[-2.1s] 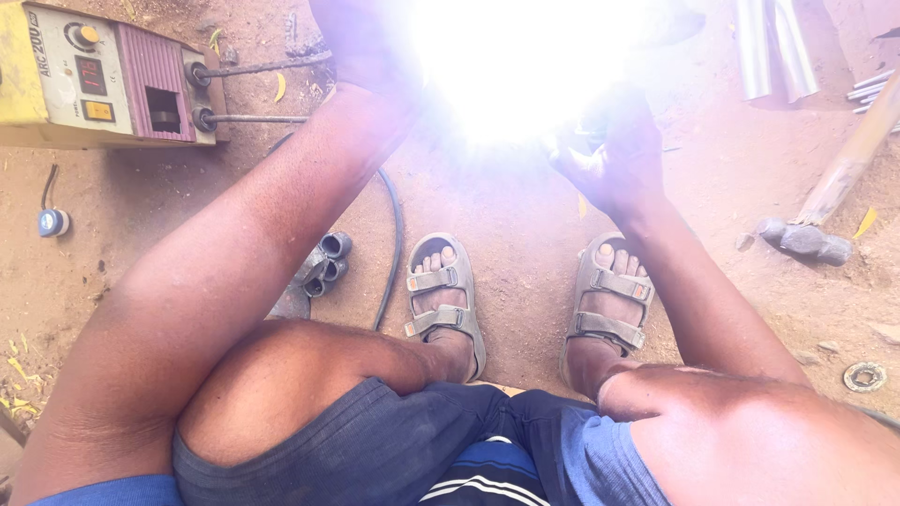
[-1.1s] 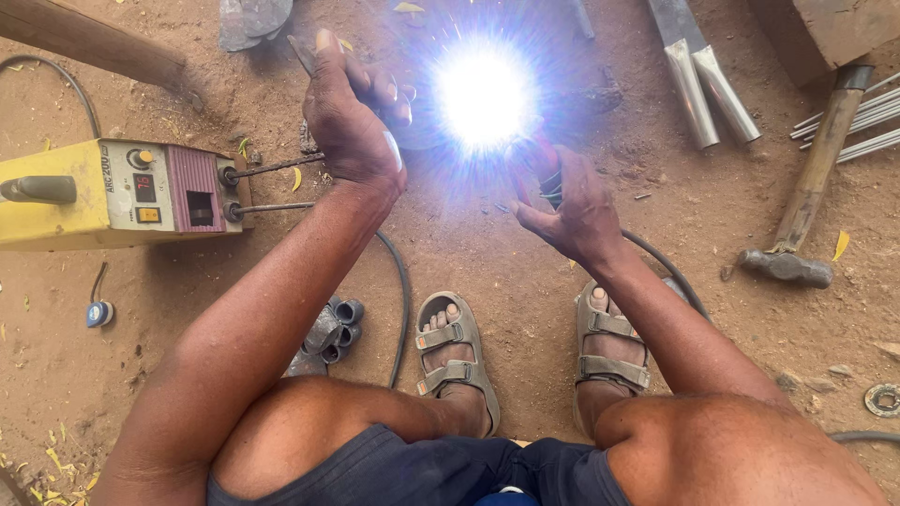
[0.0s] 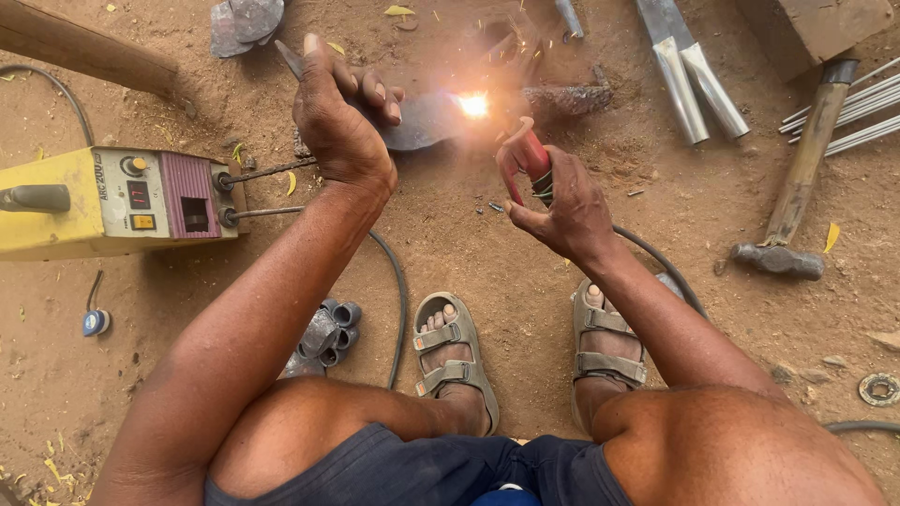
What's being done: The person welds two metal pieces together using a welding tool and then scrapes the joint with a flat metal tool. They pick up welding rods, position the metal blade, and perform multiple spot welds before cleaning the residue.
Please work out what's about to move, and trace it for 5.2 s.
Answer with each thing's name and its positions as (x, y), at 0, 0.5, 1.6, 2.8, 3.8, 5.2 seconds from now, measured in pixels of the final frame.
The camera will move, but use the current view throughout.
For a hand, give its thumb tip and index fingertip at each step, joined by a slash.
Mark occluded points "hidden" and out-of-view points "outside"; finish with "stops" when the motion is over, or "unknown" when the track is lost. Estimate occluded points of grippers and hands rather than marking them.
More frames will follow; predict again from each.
red electrode holder with cable: (529, 157) (529, 156) (530, 160) (524, 158) (526, 163) (547, 161)
left hand: (305, 44)/(342, 94) (301, 45)/(340, 89) (300, 47)/(338, 87) (288, 43)/(329, 86) (290, 43)/(329, 83) (295, 38)/(333, 78)

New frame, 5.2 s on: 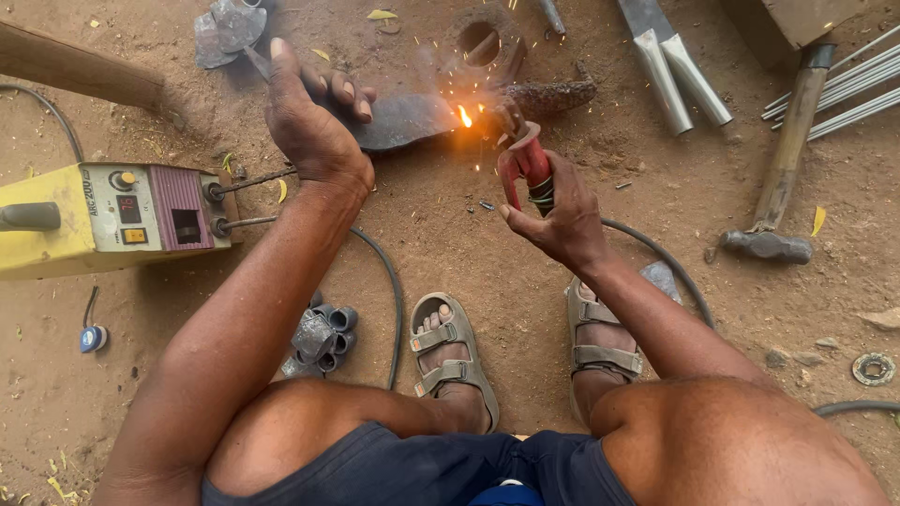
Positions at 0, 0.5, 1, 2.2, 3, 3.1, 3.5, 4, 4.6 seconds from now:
curved steel billhook blade with tube handle: (395, 122) (420, 86) (439, 79) (398, 126) (400, 154) (402, 155) (404, 162) stops
red electrode holder with cable: (530, 160) (571, 146) (602, 139) (579, 143) (526, 148) (520, 148) (507, 146) (502, 145) (500, 147)
left hand: (272, 46)/(313, 84) outside/(387, 13) (392, 54)/(390, 31) (328, 114)/(334, 112) (369, 174)/(359, 155) (367, 173)/(360, 152) (379, 173)/(376, 156) stops
right hand: (505, 208)/(536, 162) (532, 195)/(572, 151) (559, 181)/(600, 148) (540, 191)/(576, 151) (505, 201)/(531, 146) (500, 201)/(526, 141) (492, 201)/(515, 141) stops

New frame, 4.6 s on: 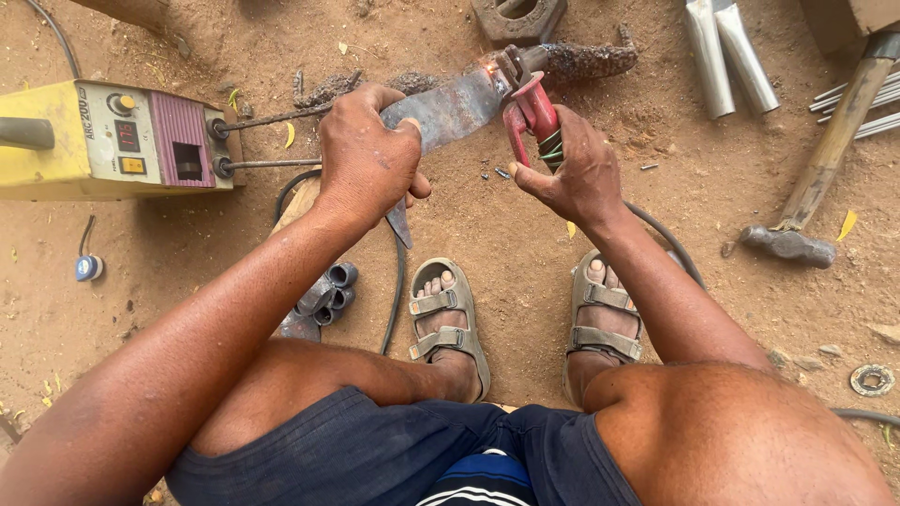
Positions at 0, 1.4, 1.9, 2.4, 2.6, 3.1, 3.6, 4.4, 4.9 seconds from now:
curved steel billhook blade with tube handle: (442, 114) (429, 129) (418, 124) (407, 119) (403, 117) (436, 100) (435, 98) (440, 98) (443, 98)
red electrode holder with cable: (536, 112) (571, 93) (665, 67) (652, 75) (590, 115) (588, 109) (569, 89) (556, 86) (554, 84)
left hand: (408, 124)/(408, 108) (392, 141)/(385, 112) unknown
right hand: (514, 173)/(548, 111) (549, 129)/(586, 99) (645, 98)/(644, 112) (629, 109)/(631, 110) (590, 133)/(583, 129) (586, 140)/(577, 146) (545, 138)/(565, 146) (535, 133)/(553, 144) (534, 130)/(550, 138)

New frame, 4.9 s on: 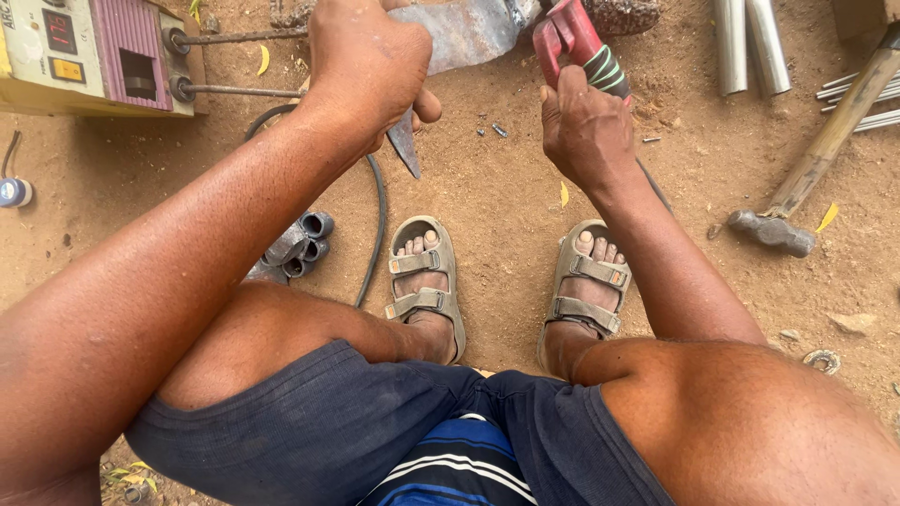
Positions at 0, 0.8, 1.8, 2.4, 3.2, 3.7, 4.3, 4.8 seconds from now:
curved steel billhook blade with tube handle: (456, 34) (436, 31) (457, 38) (453, 36) (448, 42) (452, 39) stops
red electrode holder with cable: (578, 37) (579, 60) (576, 49) (576, 52) (579, 62) stops
right hand: (547, 89)/(563, 101) (543, 95)/(551, 88) (544, 100)/(563, 108) (550, 108)/(561, 108) (545, 111)/(558, 100) (543, 108)/(561, 114) stops

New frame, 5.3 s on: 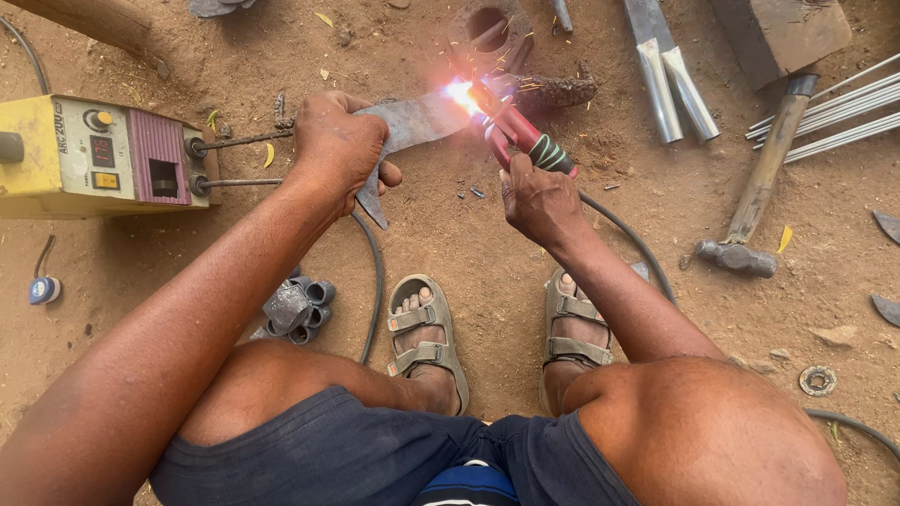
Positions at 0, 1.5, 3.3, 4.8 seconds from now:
curved steel billhook blade with tube handle: (409, 122) (405, 122) (396, 117) (431, 173)
red electrode holder with cable: (522, 132) (520, 136) outside (633, 197)
left hand: (374, 134)/(375, 120) (369, 133)/(372, 121) (359, 118)/(351, 124) (396, 160)/(388, 169)
right hand: (504, 176)/(518, 172) (507, 177)/(519, 176) outside (621, 296)/(654, 290)

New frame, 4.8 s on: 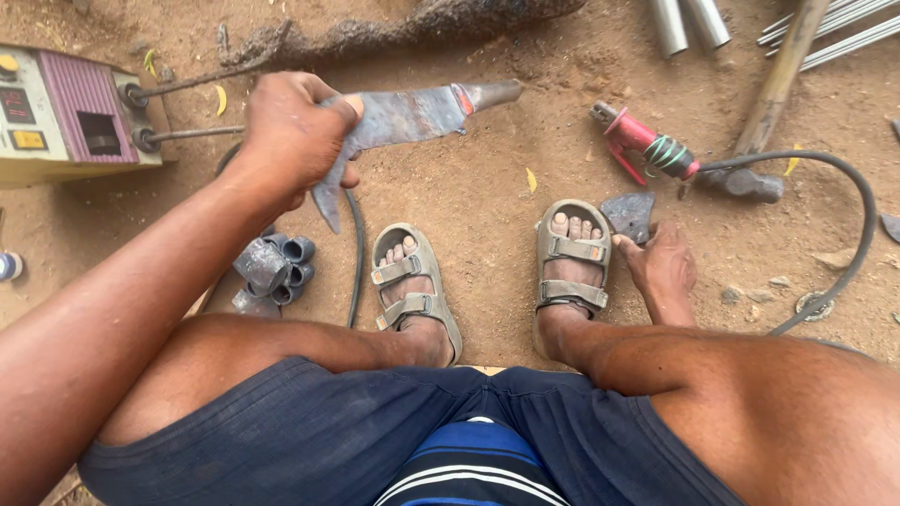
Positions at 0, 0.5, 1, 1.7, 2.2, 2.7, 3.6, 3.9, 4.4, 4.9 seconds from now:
curved steel billhook blade with tube handle: (401, 117) (394, 130) (418, 141) (448, 203) (442, 195) (438, 193) (441, 190) (440, 191) (434, 186) (430, 184)
flat gray metal scraper plate: (630, 215) (627, 220) (710, 122) (513, 147) (488, 130) (473, 160) (481, 121) (483, 133) (489, 141) (509, 102)
left hand: (356, 102)/(348, 114) (354, 130)/(341, 141) (381, 147)/(372, 152) (430, 239)/(431, 219) (426, 227)/(427, 207) (428, 219)/(430, 200) (427, 220)/(432, 202) (421, 220)/(424, 198) (417, 211)/(418, 188) (412, 214)/(416, 194)
right hand: (617, 241)/(652, 233) (624, 238)/(651, 228) (701, 149)/(702, 141) (524, 156)/(533, 147) (503, 146)/(510, 140) (498, 159)/(507, 158) (503, 138)/(517, 150) (499, 150)/(515, 150) (512, 149)/(522, 147) (518, 127)/(528, 135)

